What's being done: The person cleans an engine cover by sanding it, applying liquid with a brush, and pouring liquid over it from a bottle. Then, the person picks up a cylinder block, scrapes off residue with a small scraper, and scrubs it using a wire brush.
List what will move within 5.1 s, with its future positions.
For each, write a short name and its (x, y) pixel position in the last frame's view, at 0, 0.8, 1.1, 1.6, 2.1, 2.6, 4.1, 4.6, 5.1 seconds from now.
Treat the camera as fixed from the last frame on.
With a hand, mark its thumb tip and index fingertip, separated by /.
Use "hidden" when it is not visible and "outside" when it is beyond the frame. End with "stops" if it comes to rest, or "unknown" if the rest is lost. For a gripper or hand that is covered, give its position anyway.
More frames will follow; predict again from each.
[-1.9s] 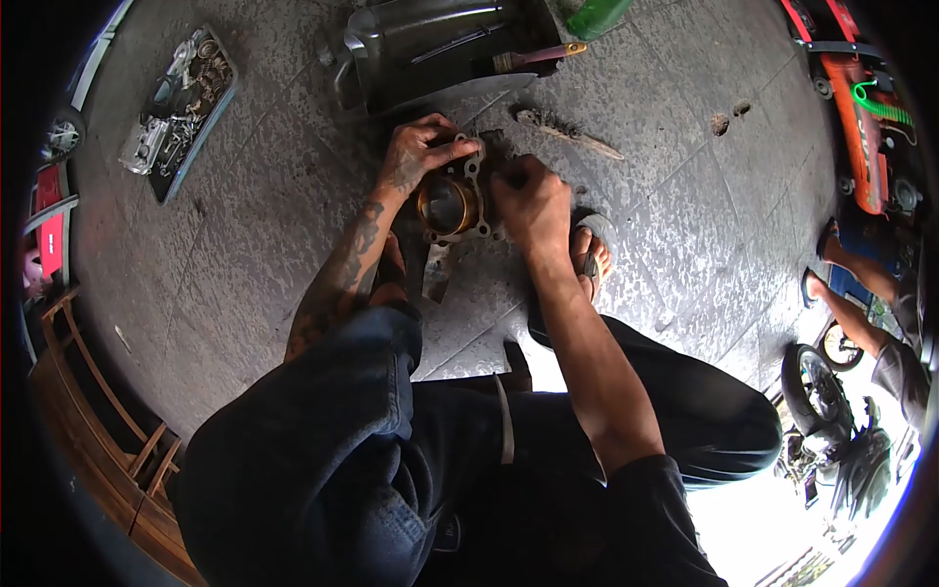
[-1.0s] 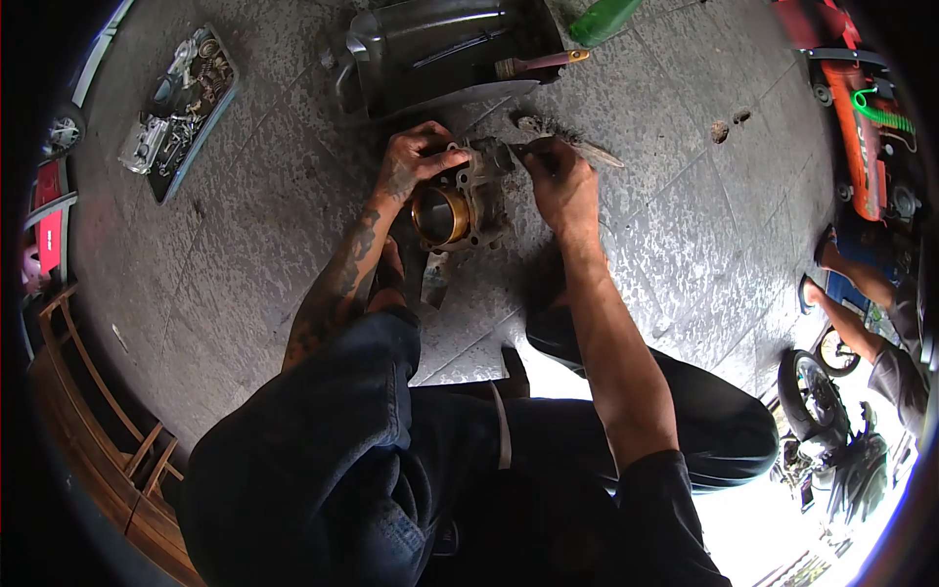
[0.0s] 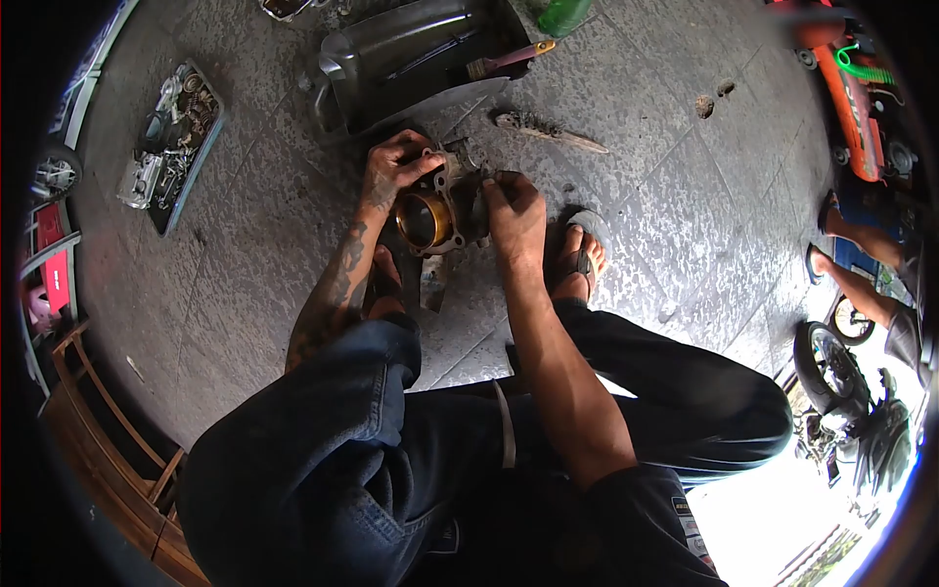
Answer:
small thin scraper blade: (483, 175) (488, 175) (485, 173) (481, 171) (490, 157) (498, 144) (487, 164) (507, 178) (506, 196)
right hand: (489, 181)/(495, 179) (498, 183)/(503, 181) (484, 178)/(490, 176) (491, 182)/(498, 178) (484, 160)/(489, 162) (510, 150)/(513, 140) (506, 163)/(503, 153) (515, 182)/(519, 177) (575, 144)/(574, 115)

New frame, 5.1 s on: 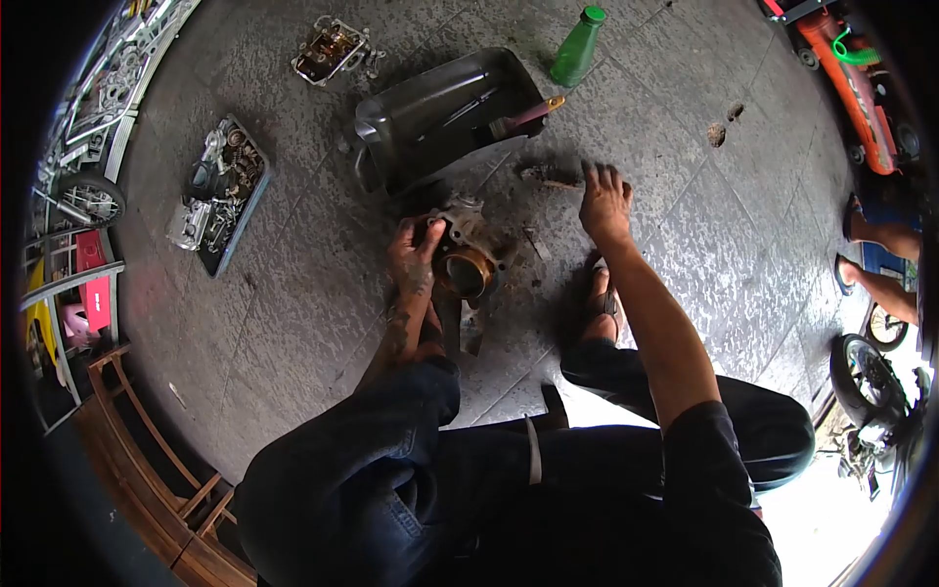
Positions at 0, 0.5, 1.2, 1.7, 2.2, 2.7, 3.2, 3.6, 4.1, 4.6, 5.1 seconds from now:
metal cylinder block with brass-colored sleeve: (468, 254) (474, 239) (473, 266) (461, 251) (451, 254) (451, 242) stops
wooden-handled wire brush: (565, 179) (601, 198) (623, 206) (598, 274) (562, 245) stops
flat rectangular piece of sandpaper: (471, 327) (471, 327) (471, 327) (472, 325) (473, 322) (593, 165) (580, 113) stops
left hand: (439, 222)/(433, 218) (459, 212)/(443, 212) (448, 269)/(454, 219) (437, 252)/(424, 194) (439, 270)/(421, 204) (456, 270)/(423, 199) stops
right hand: (594, 191)/(590, 164) (614, 211)/(628, 189) (596, 219)/(615, 222) (586, 273)/(594, 272) (474, 321)/(487, 316) (597, 167)/(606, 166) (543, 269)/(555, 257) (550, 250)/(553, 238) (547, 251)/(550, 233) (550, 246)/(552, 235) (510, 246)/(513, 245)

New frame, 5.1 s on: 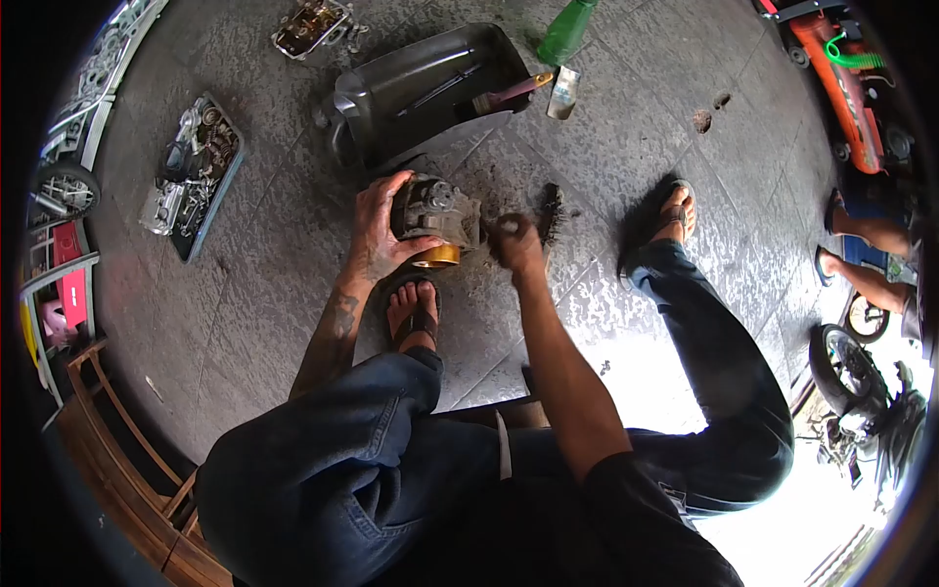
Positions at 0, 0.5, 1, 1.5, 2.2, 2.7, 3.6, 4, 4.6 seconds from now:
wooden-handled wire brush: (550, 225) (550, 225) (550, 225) (573, 257) (496, 218) (506, 201) (503, 202) (497, 237) (493, 224)
small thin scraper blade: (496, 222) (568, 125) (575, 107) stops
left hand: (442, 246)/(407, 173) (440, 247)/(405, 175) (445, 255)/(411, 175) (458, 248)/(415, 177) (462, 250)/(421, 182) (460, 247)/(417, 181) (469, 251)/(429, 184) (463, 248)/(422, 180) (465, 248)/(423, 180)
right hand: (490, 224)/(493, 222) (572, 127)/(584, 120) (565, 220)/(590, 228) (566, 277)/(578, 272) (496, 264)/(508, 229) (511, 238)/(514, 199) (499, 259)/(512, 212) (494, 289)/(500, 243) (490, 268)/(501, 222)

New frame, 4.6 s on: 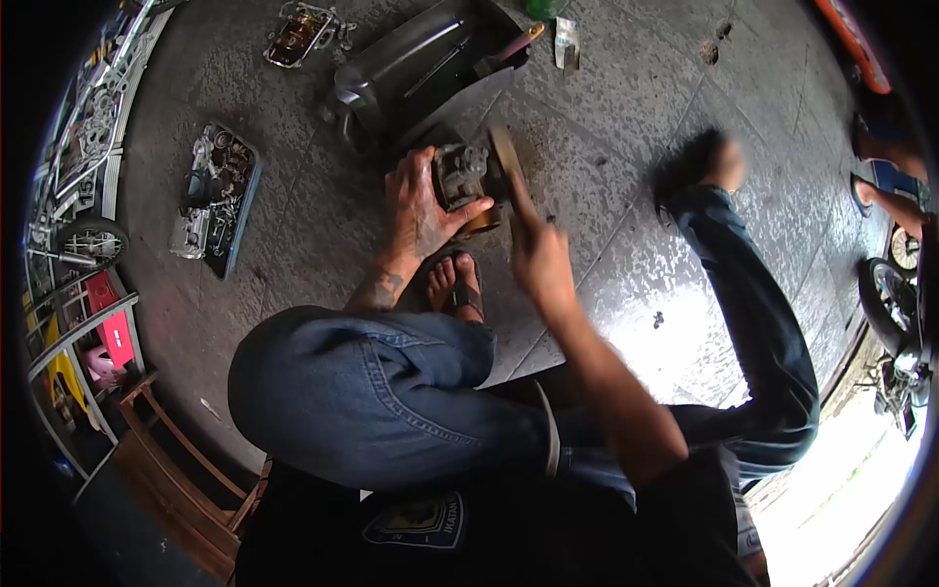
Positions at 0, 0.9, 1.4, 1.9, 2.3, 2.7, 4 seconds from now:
wooden-handled wire brush: (514, 175) (508, 147) (512, 199) (508, 155) (519, 195) (516, 186) (531, 197)
left hand: (491, 206)/(436, 147) (487, 203)/(431, 145) (487, 207)/(433, 148) (490, 189)/(437, 138) stops
right hand: (520, 223)/(522, 173) (522, 199)/(519, 154) (515, 240)/(521, 196) (510, 195)/(515, 152) (515, 222)/(525, 174) (510, 229)/(529, 177) (546, 246)/(541, 200)

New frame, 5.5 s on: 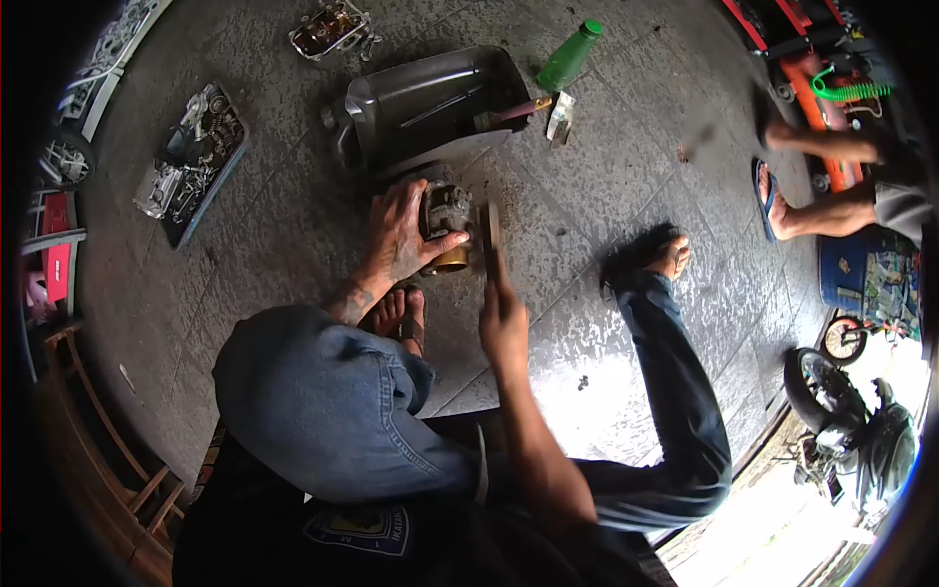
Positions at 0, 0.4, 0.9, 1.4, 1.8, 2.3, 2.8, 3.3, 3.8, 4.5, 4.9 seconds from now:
wooden-handled wire brush: (493, 247) (492, 211) (492, 222) (494, 220) (500, 207) (502, 223) (509, 217) (515, 219) (499, 225) (493, 216) (491, 194)
right hand: (492, 276)/(503, 238) (491, 246)/(508, 208) (483, 264)/(496, 224) (489, 255)/(511, 212) (487, 249)/(507, 212) (494, 264)/(507, 232) (498, 252)/(516, 223) (508, 251)/(521, 221) (488, 272)/(503, 231) (489, 258)/(501, 221) (491, 242)/(499, 207)

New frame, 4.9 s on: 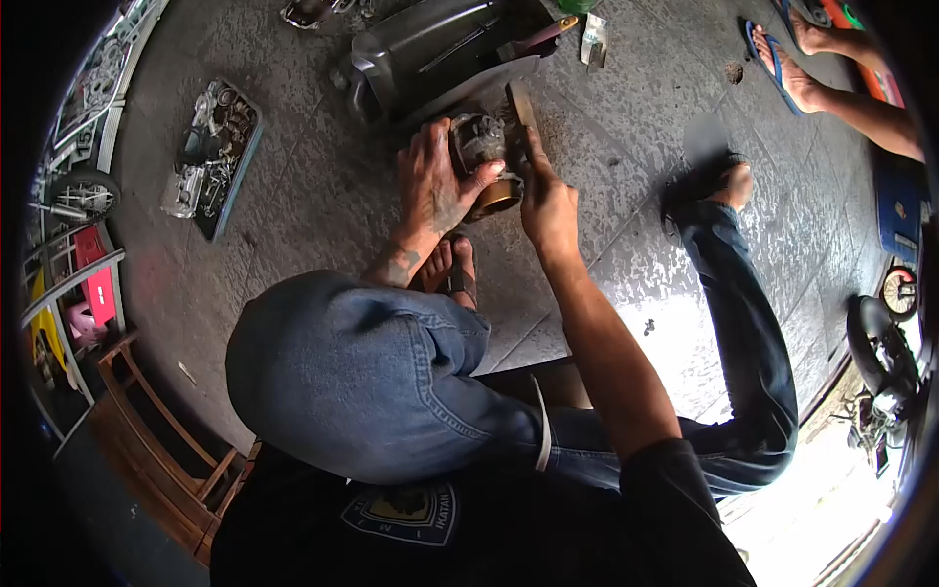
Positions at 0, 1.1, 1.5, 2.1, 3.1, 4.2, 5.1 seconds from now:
wooden-handled wire brush: (527, 125) (527, 137) (536, 165) (539, 133) (534, 123) (539, 138) (585, 189)
right hand: (534, 178)/(538, 138) (530, 172)/(534, 137) (533, 207)/(535, 169) (541, 175)/(544, 136) (536, 158)/(543, 123) (547, 184)/(550, 147) (586, 224)/(596, 195)

